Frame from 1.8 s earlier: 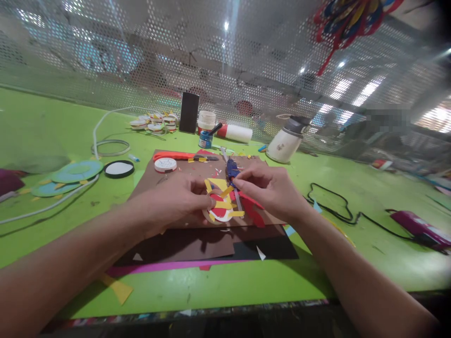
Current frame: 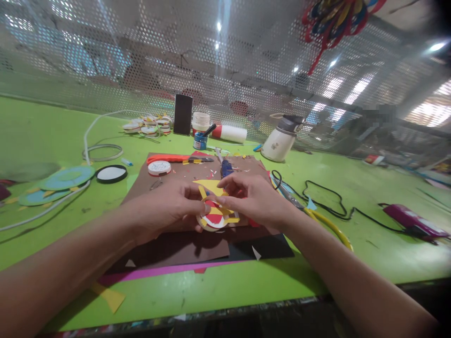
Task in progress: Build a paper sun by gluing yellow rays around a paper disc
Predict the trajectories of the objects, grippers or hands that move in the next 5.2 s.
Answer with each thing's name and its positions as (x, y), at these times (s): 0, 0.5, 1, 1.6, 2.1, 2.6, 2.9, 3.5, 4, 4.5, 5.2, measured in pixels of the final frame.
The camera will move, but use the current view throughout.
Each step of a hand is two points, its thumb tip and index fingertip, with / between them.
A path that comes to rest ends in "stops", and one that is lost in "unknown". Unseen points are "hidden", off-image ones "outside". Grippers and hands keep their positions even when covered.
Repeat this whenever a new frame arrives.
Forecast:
white and red paper disc with yellow rays: (214, 213) (214, 211) (214, 210) (215, 213) (215, 213) (215, 214) (214, 215) (213, 214) (209, 212) (199, 202) (207, 183)
left hand: (220, 213)/(222, 208) (225, 210)/(228, 197) (222, 209)/(225, 195) (220, 212)/(219, 198) (216, 217)/(218, 199) (216, 217)/(221, 200) (220, 214)/(225, 195) (218, 211)/(218, 196) (214, 206)/(215, 195) (203, 200)/(210, 189) (203, 174)/(206, 177)
right hand: (214, 198)/(218, 192) (220, 192)/(216, 185) (224, 185)/(220, 178) (226, 198)/(225, 191) (226, 199)/(219, 186) (226, 199)/(217, 183) (224, 201)/(215, 181) (221, 196)/(214, 188) (225, 188)/(217, 180) (212, 203)/(209, 182) (215, 188)/(220, 168)

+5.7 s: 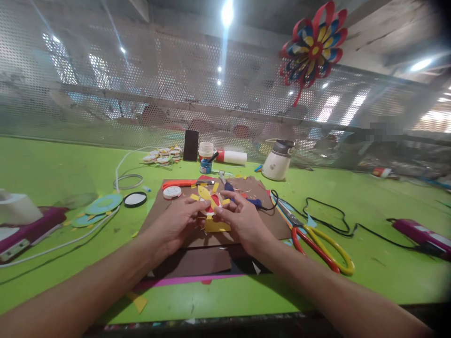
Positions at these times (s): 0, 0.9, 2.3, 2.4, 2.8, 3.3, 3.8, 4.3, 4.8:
white and red paper disc with yellow rays: (211, 203) (203, 197) (204, 206) (204, 208) (202, 206) (209, 214) (220, 241) stops
left hand: (215, 204)/(214, 205) (206, 196)/(203, 198) (209, 204)/(203, 206) (209, 204)/(201, 207) (207, 203)/(202, 205) (212, 211)/(207, 214) (225, 235)/(227, 240) (226, 234)/(223, 242) (227, 235)/(220, 243)
right hand: (214, 208)/(221, 194) (218, 203)/(218, 209) (222, 206)/(227, 215) (222, 206)/(227, 215) (217, 217)/(220, 223) (227, 201)/(227, 206) (221, 216)/(226, 223) stops

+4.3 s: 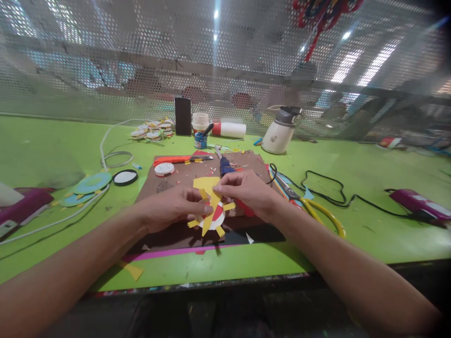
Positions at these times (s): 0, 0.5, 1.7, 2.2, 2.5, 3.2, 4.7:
right hand: (213, 190)/(219, 196) (213, 189)/(220, 195) (211, 194)/(217, 199) (212, 190)/(217, 196) (212, 189)/(216, 195) (211, 191)/(218, 197) (212, 200)/(219, 204)

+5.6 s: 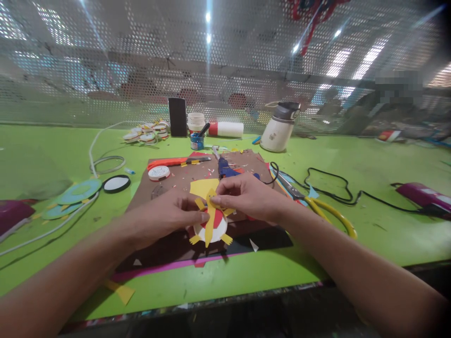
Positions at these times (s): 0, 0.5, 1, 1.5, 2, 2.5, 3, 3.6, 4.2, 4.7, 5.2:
white and red paper disc with yellow rays: (211, 225) (210, 222) (199, 195) (194, 186) (193, 185) (196, 185) (195, 184) (195, 183) (191, 182) (188, 181) (200, 196)
left hand: (214, 219)/(211, 229) (212, 217)/(208, 224) (201, 191)/(199, 197) (196, 182)/(194, 186) (195, 176)/(191, 180) (198, 179)/(194, 185) (197, 183)/(195, 185) unknown
right hand: (208, 201)/(218, 208) (213, 190)/(216, 198) (215, 170)/(221, 187) (216, 165)/(215, 191) (200, 200)/(203, 204) (199, 201)/(204, 208) (199, 202)/(205, 211) (198, 201)/(205, 211) (208, 197)/(210, 207) (216, 188)/(215, 194) (222, 176)/(222, 182)

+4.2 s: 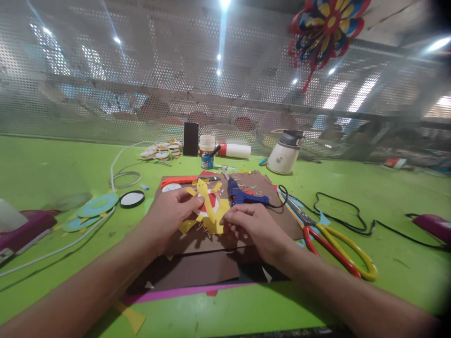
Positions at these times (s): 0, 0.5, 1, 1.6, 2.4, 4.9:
white and red paper disc with yellow rays: (207, 202) (204, 201) (215, 218) (229, 241) (208, 211) (176, 239)
right hand: (223, 218)/(225, 229) (229, 210)/(228, 216) (236, 198)/(235, 204) (230, 209)/(234, 213) (227, 209)/(231, 216) unknown

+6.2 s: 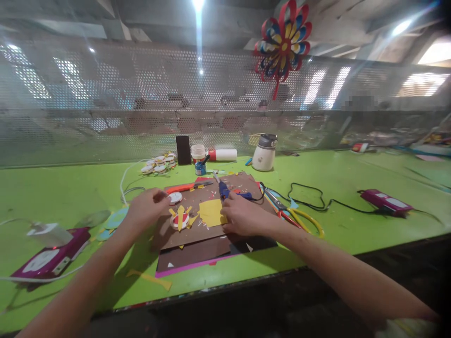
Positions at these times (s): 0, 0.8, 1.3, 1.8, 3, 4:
yellow paper sheet: (211, 212) (214, 195) (206, 195) (214, 199) (223, 227) (216, 201)
left hand: (174, 200)/(171, 201) (207, 192)/(209, 213) (205, 199)/(208, 201) (209, 200)/(214, 200) unknown
right hand: (224, 224)/(228, 221) (223, 203)/(220, 202) (231, 203)/(222, 188) (222, 197)/(227, 202) (227, 218)/(232, 219) (304, 225)/(290, 210)

